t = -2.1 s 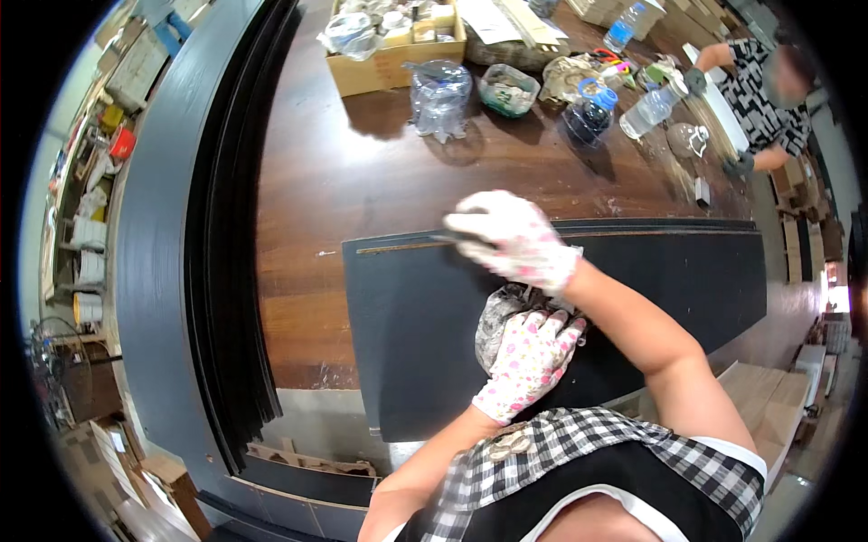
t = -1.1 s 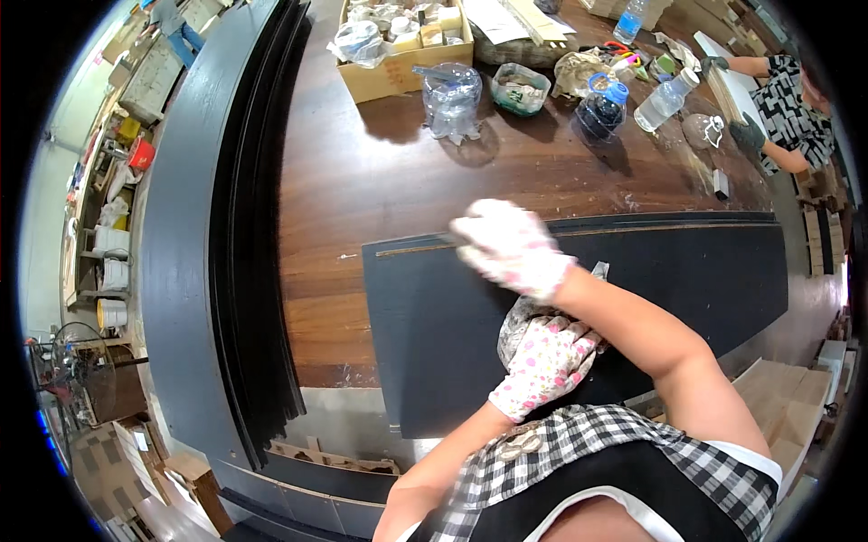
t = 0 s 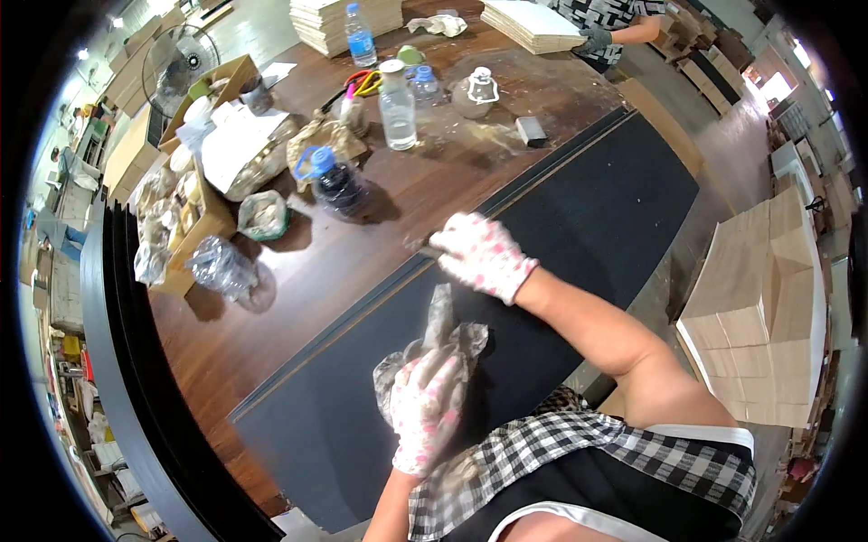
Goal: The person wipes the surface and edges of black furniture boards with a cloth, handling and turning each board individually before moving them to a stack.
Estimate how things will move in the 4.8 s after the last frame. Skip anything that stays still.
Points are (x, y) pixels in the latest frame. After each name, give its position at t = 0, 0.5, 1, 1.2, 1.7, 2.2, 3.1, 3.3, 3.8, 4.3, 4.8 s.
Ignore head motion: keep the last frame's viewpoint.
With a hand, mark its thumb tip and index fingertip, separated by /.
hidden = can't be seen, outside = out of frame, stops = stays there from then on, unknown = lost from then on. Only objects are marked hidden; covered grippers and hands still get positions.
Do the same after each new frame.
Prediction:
dirty grey cloth: (431, 359) (523, 265) (514, 274) (514, 277) (512, 274) (516, 266) (366, 446) (362, 453) (413, 352) (527, 262) (569, 169)
small metal scraper with black grip: (429, 248) (571, 146) (637, 102) (648, 96) (621, 105) (631, 119) (264, 387) (316, 343) (484, 212) (633, 108) (683, 139)
left hand: (454, 385)/(455, 359) (538, 289)/(546, 264) (530, 299)/(527, 278) (532, 300)/(528, 278) (532, 298)/(526, 278) (532, 295)/(533, 273) (402, 454)/(389, 435) (398, 452)/(385, 432) (433, 382)/(426, 358) (544, 307)/(534, 266) (585, 206)/(579, 169)
right hand: (441, 258)/(439, 242) (578, 148)/(579, 145) (642, 104)/(641, 103) (647, 97)/(649, 96) (627, 109)/(624, 106) (632, 123)/(633, 116) (277, 403)/(278, 391) (253, 424)/(243, 408) (494, 224)/(494, 211) (637, 113)/(634, 104) (681, 147)/(684, 136)

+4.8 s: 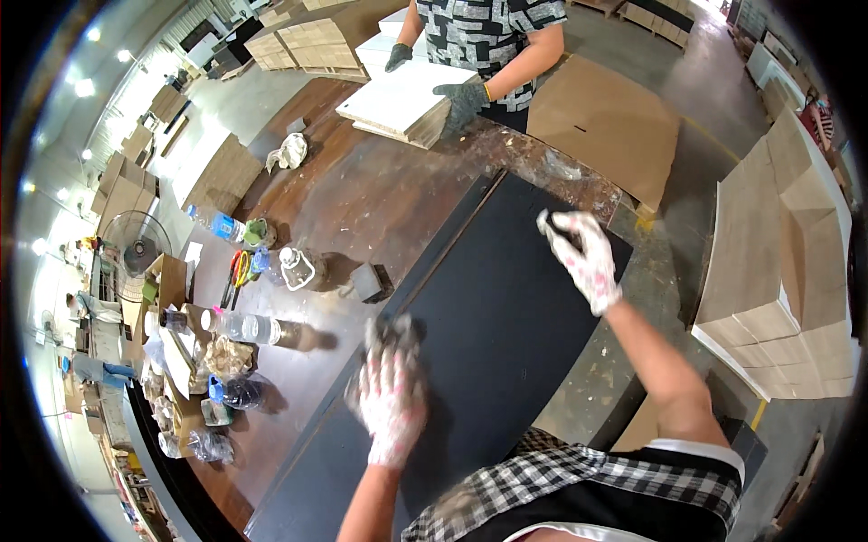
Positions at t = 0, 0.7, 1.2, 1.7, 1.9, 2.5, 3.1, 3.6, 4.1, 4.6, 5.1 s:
dirty grey cloth: (388, 355) (413, 291) (267, 506) (225, 513) hidden hidden hidden (396, 374) (397, 388) (327, 459) (306, 472)
small metal scraper with black grip: (556, 229) (578, 240) (527, 288) (534, 328) (515, 304) (498, 172) (635, 248) (626, 256) (597, 315) (570, 375) (463, 458)
left hand: (415, 385)/(399, 351) (443, 303)/(425, 273) (275, 501)/(263, 491) (221, 515)/(215, 509) (277, 466)/(273, 452) (414, 390)/(412, 369) (394, 380)/(394, 358) (397, 378)/(388, 360) (396, 397)/(390, 374) (328, 463)/(318, 447) (305, 477)/(296, 466)
right hand: (554, 242)/(556, 223) (581, 244)/(580, 224) (531, 293)/(530, 275) (536, 330)/(533, 312) (515, 316)/(516, 298) (498, 174)/(493, 164) (634, 261)/(635, 244) (624, 266)/(631, 248) (591, 325)/(600, 307) (566, 380)/(575, 368) (463, 469)/(464, 454)

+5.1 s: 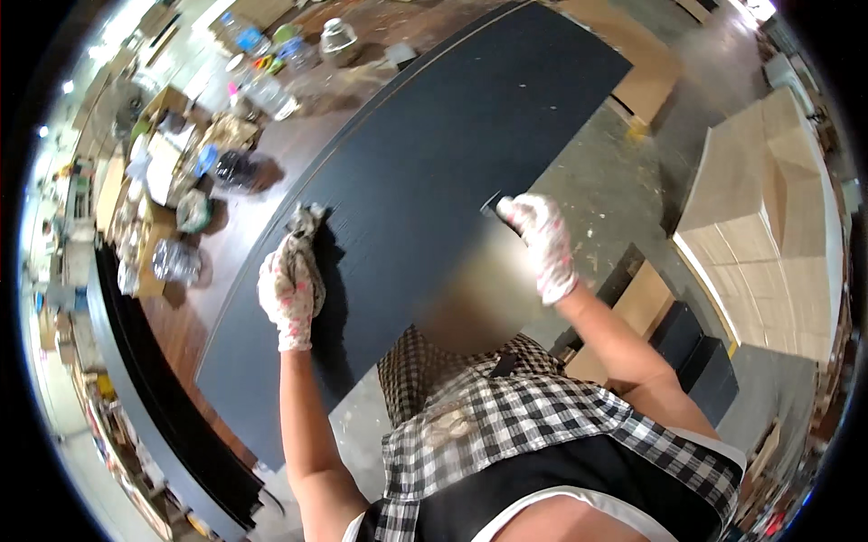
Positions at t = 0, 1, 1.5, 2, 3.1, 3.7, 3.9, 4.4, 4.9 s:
dirty grey cloth: (298, 251) (222, 484) (245, 380) (421, 297) (654, 82) (466, 375) (363, 506) (486, 395) (543, 396)
small metal scraper with black grip: (499, 210) (283, 471) (477, 261) (577, 185) (713, 165) (599, 102) (550, 128) (414, 123) (472, 135)
long black grooved board: (400, 217) (400, 217) (400, 217) (400, 217) (400, 217) (400, 217) (400, 217) (470, 248) (493, 269)
left hand: (297, 257)/(288, 241) (235, 478)/(209, 503) (259, 376)/(227, 369) (420, 329)/(410, 278) (660, 109)/(661, 85) (511, 403)/(475, 382) (369, 509)/(348, 499) (518, 406)/(485, 388) (588, 373)/(571, 346)
right hand: (498, 228)/(501, 204) (294, 475)/(293, 466) (481, 270)/(480, 255) (580, 200)/(582, 176) (711, 173)/(715, 161) (606, 110)/(593, 81) (556, 138)/(539, 105) (420, 125)/(396, 97) (480, 134)/(447, 98)

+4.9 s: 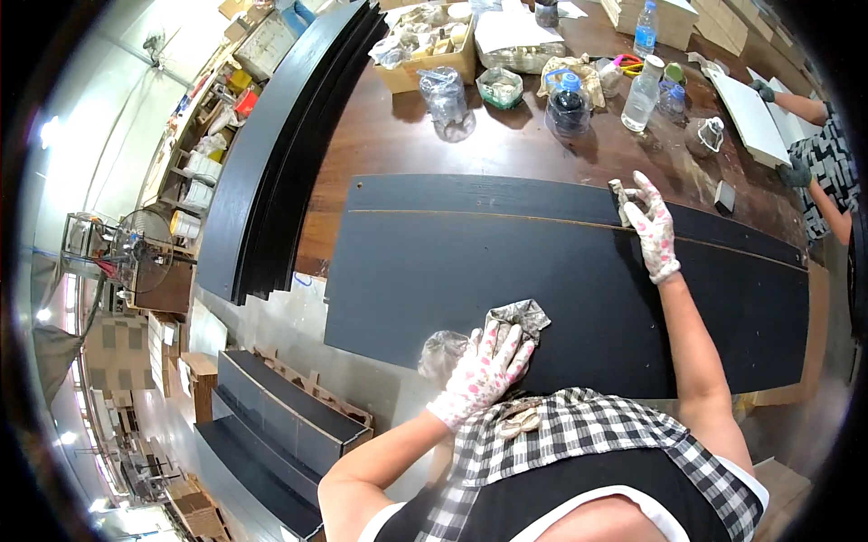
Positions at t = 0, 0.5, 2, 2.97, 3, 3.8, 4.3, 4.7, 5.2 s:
dirty grey cloth: (486, 341) (469, 219) (502, 182) (819, 219) (818, 221) (846, 253) (847, 263) (721, 333) (290, 288)
small metal scraper with black grip: (623, 202) (808, 212) (780, 152) (829, 346) (832, 339) (843, 232) (775, 178) (801, 188) (823, 190)
long black grooved board: (563, 301) (570, 249) (602, 228) (628, 227) (624, 227) (610, 252) (622, 232) (597, 214) (548, 218)
left hand: (515, 370)/(529, 343) (469, 245)/(519, 210) (630, 190)/(645, 146) unknown

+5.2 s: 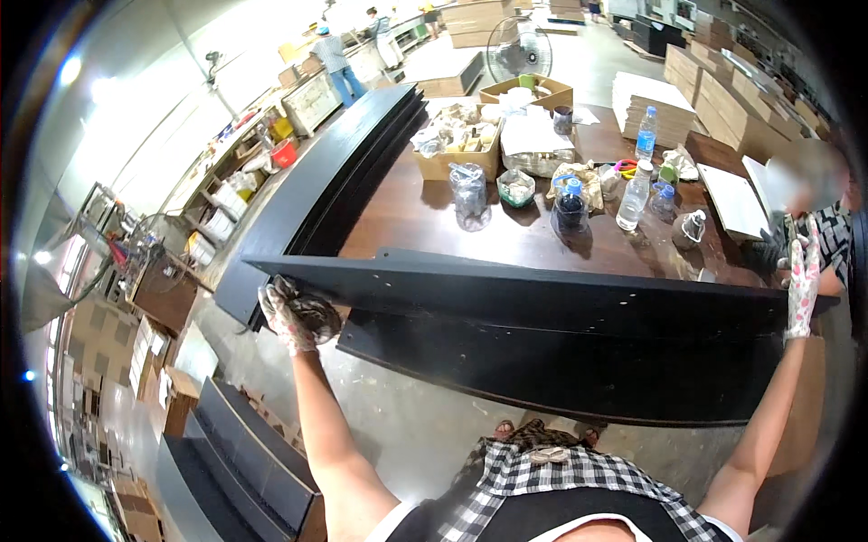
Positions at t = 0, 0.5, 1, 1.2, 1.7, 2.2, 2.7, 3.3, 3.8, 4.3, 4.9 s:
dirty grey cloth: (309, 317) (298, 298) (256, 325) (254, 344) (232, 439) (213, 451) (226, 372) (251, 326) (204, 279) (300, 204) (233, 399)
small metal scraper with black grip: (788, 244) (659, 384) (648, 374) (633, 378) (423, 269) (328, 236) (430, 252) (474, 280) (496, 268) (490, 275) (427, 262)
long black grooved board: (549, 305) (570, 285) (559, 302) (533, 298) (352, 264) (285, 253) (279, 251) (309, 219) (310, 208) stops
left hand: (270, 290)/(265, 283) (260, 254)/(276, 247) (218, 281)/(227, 274) (222, 299)/(235, 313) (202, 413)/(213, 410) (197, 419)/(207, 423) (211, 340)/(219, 349) (228, 305)/(232, 303) (173, 261)/(174, 255) (317, 204)/(315, 192) (212, 386)/(213, 382)
right hand: (797, 244)/(804, 223) (661, 394)/(658, 376) (631, 381)/(637, 363) (637, 393)/(644, 370) (430, 277)/(428, 256) (332, 236)/(330, 230) (432, 250)/(432, 242) (481, 283)/(478, 271) (501, 272)/(498, 260) (492, 276)/(496, 266) (430, 266)/(431, 252)

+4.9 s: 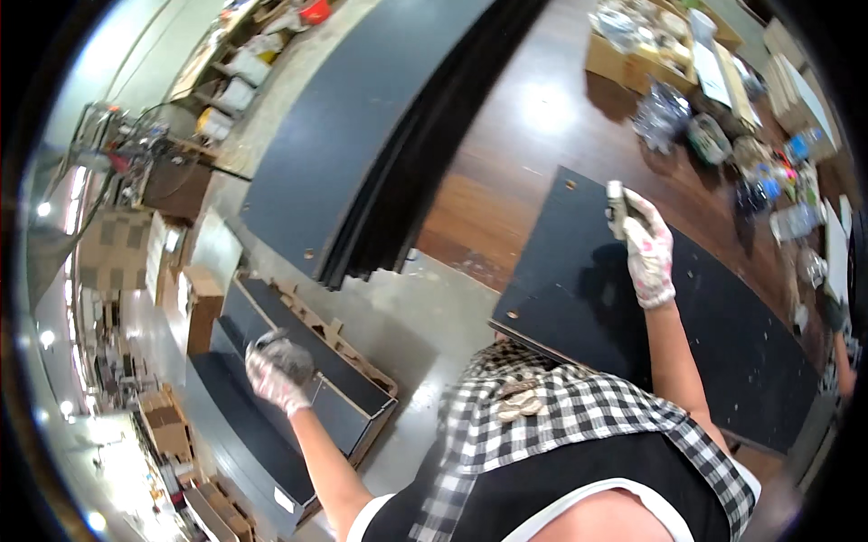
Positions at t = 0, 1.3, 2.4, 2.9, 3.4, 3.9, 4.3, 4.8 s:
dirty grey cloth: (285, 360) (464, 298) (603, 300) (687, 320) (692, 335) (675, 344) (709, 347) (757, 341)
small metal scraper with black grip: (617, 209) (581, 159) (672, 215) (765, 289) (715, 244) (606, 185) (783, 299) (796, 325)
left hand: (254, 351)/(252, 341) (432, 280)/(441, 269) (594, 266)/(605, 256) (686, 299)/(692, 287) (692, 314)/(696, 311) (685, 322)/(681, 328) (717, 324)/(716, 326) (763, 317)/(763, 314)
right hand: (625, 219)/(622, 195) (588, 170)/(590, 153) (675, 227)/(678, 215) (767, 294)/(766, 289) (712, 258)/(716, 253) (614, 205)/(617, 200) (783, 304)/(782, 303) (794, 335)/(795, 329)

